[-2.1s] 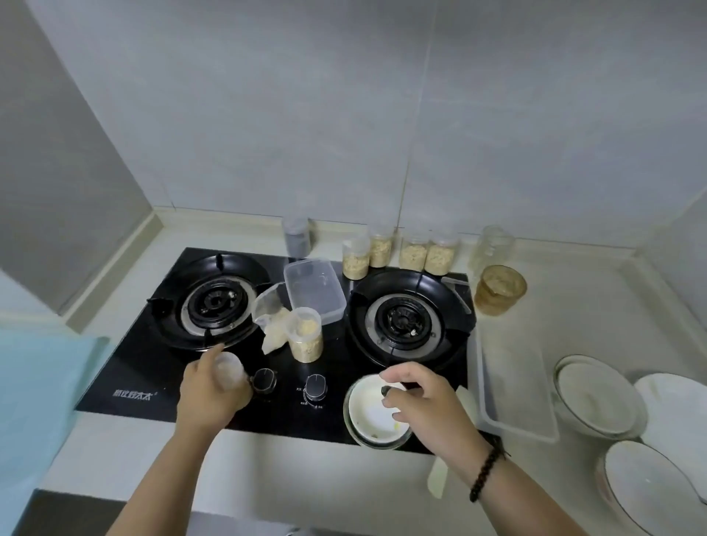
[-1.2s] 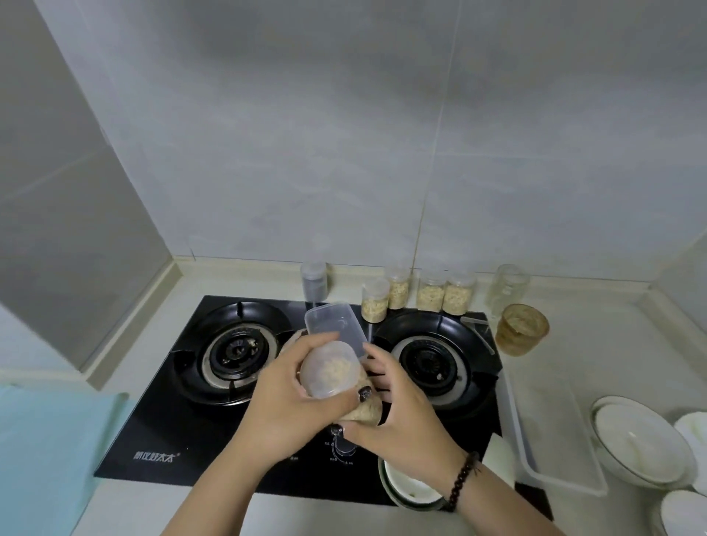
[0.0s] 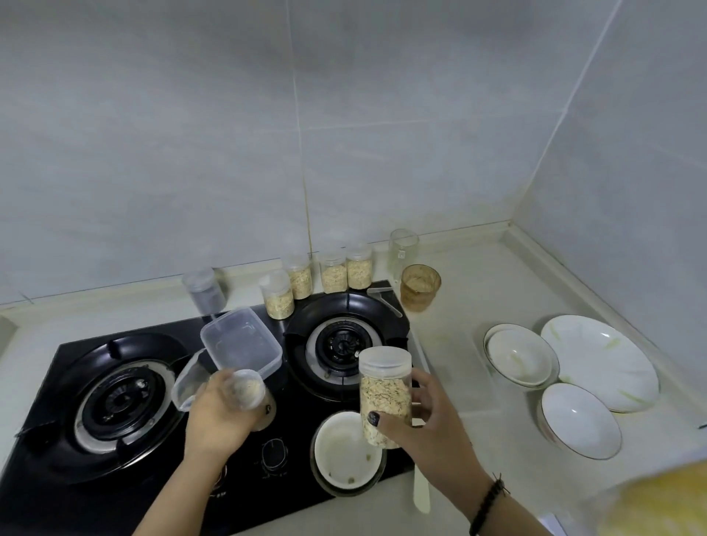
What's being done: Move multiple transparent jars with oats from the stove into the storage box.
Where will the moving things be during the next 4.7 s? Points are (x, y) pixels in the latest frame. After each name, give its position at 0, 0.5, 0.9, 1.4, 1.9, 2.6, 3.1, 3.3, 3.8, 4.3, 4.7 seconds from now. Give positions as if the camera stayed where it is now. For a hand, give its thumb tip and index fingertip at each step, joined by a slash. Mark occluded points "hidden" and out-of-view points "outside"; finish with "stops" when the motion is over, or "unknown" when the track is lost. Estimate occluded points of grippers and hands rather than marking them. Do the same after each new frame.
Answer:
clear lidded jar of oats: (386, 397) (365, 382) (288, 425) outside hidden hidden hidden hidden hidden hidden hidden
clear lidded jar of oats: (251, 399) (233, 379) outside outside hidden hidden hidden hidden hidden hidden hidden
left hand: (267, 406)/(242, 378) (229, 380)/(225, 373) outside/(128, 502) outside unknown
right hand: (373, 421)/(397, 370) (360, 411)/(367, 365) (292, 453)/(282, 404) outside unknown

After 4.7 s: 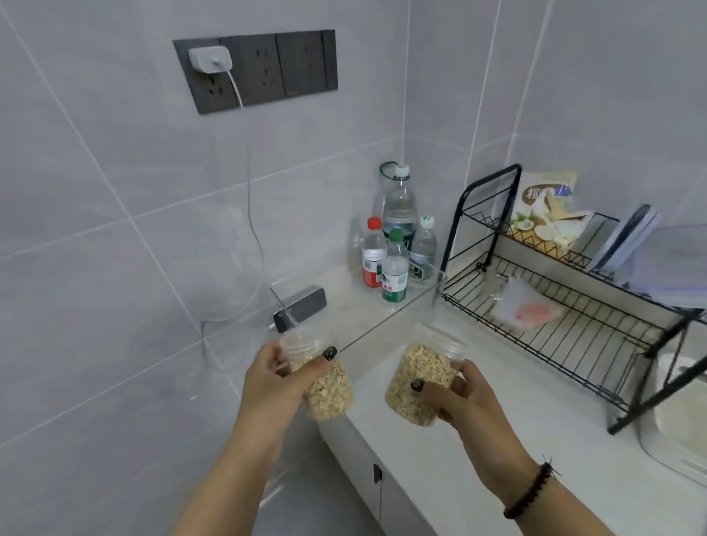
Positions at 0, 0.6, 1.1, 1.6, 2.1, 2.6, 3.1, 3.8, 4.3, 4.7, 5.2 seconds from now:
clear lidded jar of oats: (425, 376) (461, 303) (445, 294) (438, 297) (449, 306) (414, 275) (390, 290) (395, 319) stops
clear lidded jar of oats: (317, 374) (370, 286) (400, 310) (411, 312) (418, 309) stops
left hand: (329, 365)/(308, 341) (384, 288)/(371, 264) (402, 310)/(401, 292) (412, 312)/(407, 291) (412, 305)/(419, 279) (396, 260)/(398, 245) (385, 290)/(390, 267) (389, 320)/(397, 302) (386, 300)/(386, 283) (409, 324)/(418, 314) (418, 368)/(432, 363)
right hand: (417, 392)/(426, 366) (449, 292)/(491, 260) (426, 285)/(454, 262) (418, 282)/(449, 271) (430, 297)/(459, 274) (384, 271)/(434, 242) (379, 292)/(407, 260) (406, 320)/(428, 291) (427, 332)/(438, 301) (470, 349)/(465, 335) (487, 409)/(492, 386)

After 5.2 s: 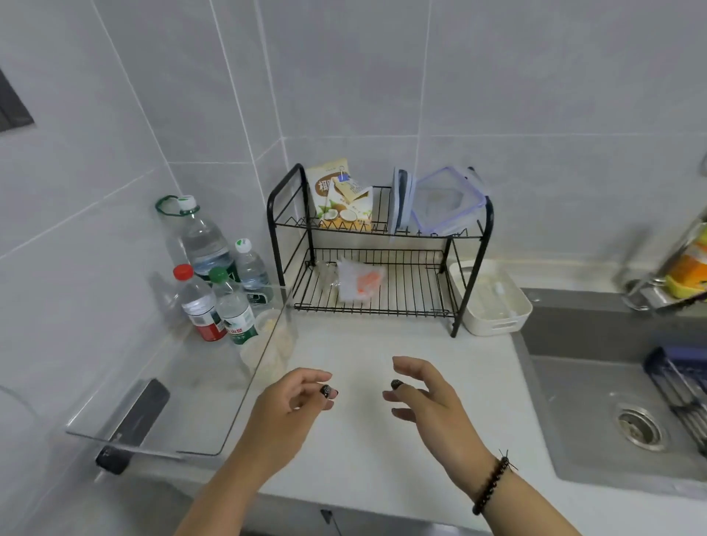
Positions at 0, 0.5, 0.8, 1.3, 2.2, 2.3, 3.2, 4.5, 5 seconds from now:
left hand: (322, 395)/(333, 381) (380, 497)/(402, 497) outside outside unknown
right hand: (397, 387)/(389, 365) outside/(475, 521) outside unknown

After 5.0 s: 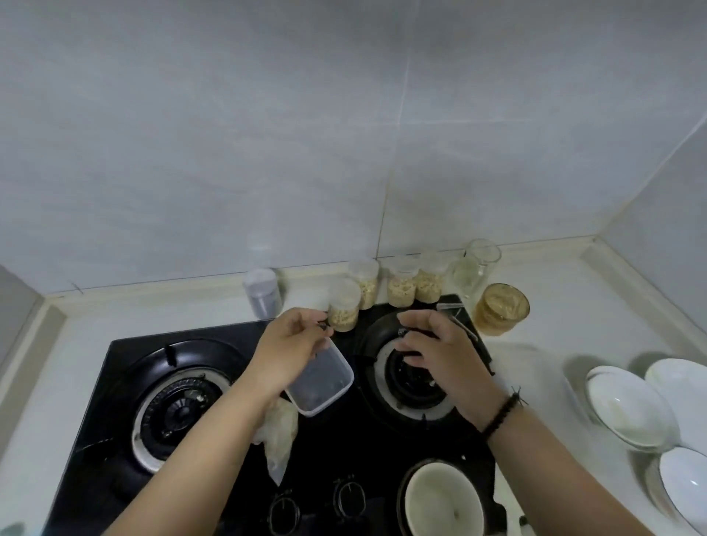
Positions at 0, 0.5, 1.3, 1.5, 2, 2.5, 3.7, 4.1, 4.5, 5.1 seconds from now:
clear lidded jar of oats: (344, 305) (342, 305) (340, 303) (320, 315) (260, 468) outside hidden hidden hidden hidden
clear lidded jar of oats: (365, 284) (363, 280) (372, 275) (390, 278) (357, 406) outside hidden hidden hidden hidden
left hand: (319, 327)/(328, 319) (338, 289)/(327, 273) (360, 301)/(335, 282) (346, 316)/(316, 292) (303, 478)/(254, 437) outside unknown
right hand: (402, 335)/(396, 319) (367, 269)/(369, 250) (365, 275)/(379, 244) (388, 279)/(408, 242) (368, 419)/(366, 360) outside unknown

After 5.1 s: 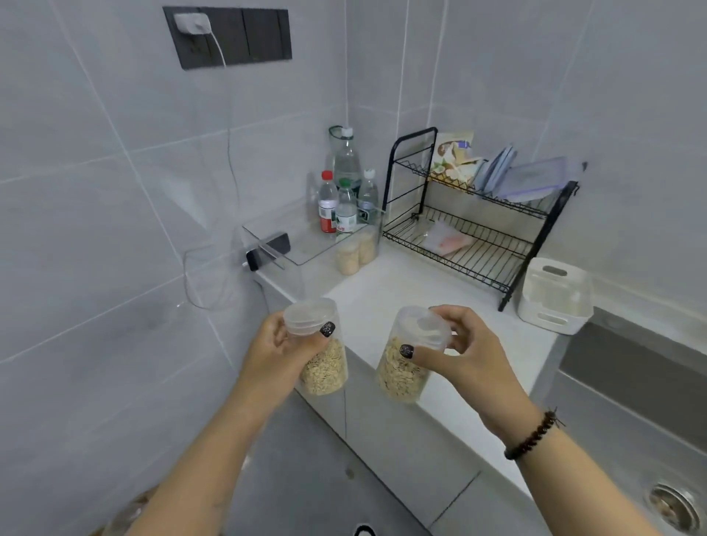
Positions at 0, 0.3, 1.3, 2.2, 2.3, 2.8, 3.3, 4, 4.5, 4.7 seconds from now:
clear lidded jar of oats: (317, 347) (283, 260) (314, 235) (319, 235) (319, 236) (317, 236) (314, 232) stops
clear lidded jar of oats: (412, 355) (362, 255) (326, 215) (333, 241) stops
left hand: (339, 329)/(311, 310) (295, 237)/(277, 226) (317, 225)/(311, 227) (304, 225)/(316, 218) (304, 226)/(316, 219) (304, 227)/(314, 221) (305, 225)/(309, 219) (328, 218)/(334, 211) (403, 242)/(411, 234) (435, 260)/(444, 254)
right hand: (405, 354)/(426, 314) (357, 252)/(372, 224) (314, 209)/(333, 197) (324, 235)/(341, 224) (324, 236)/(342, 224) (324, 234)/(342, 223) (327, 234)/(337, 223) (364, 220)/(367, 212) (442, 259)/(445, 251) (475, 281)/(479, 273)

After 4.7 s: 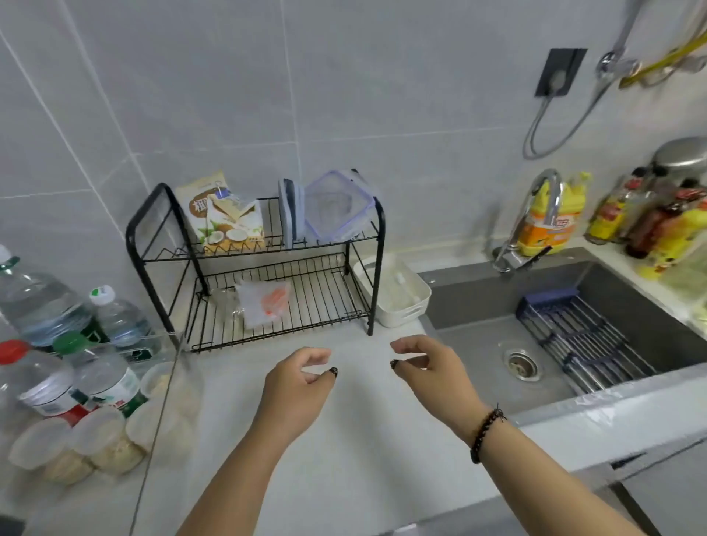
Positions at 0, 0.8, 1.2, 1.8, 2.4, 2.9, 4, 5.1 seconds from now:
left hand: (331, 367)/(332, 349) (591, 448)/(606, 437) outside outside unknown
right hand: (397, 360)/(391, 347) (699, 524)/(703, 505) outside unknown

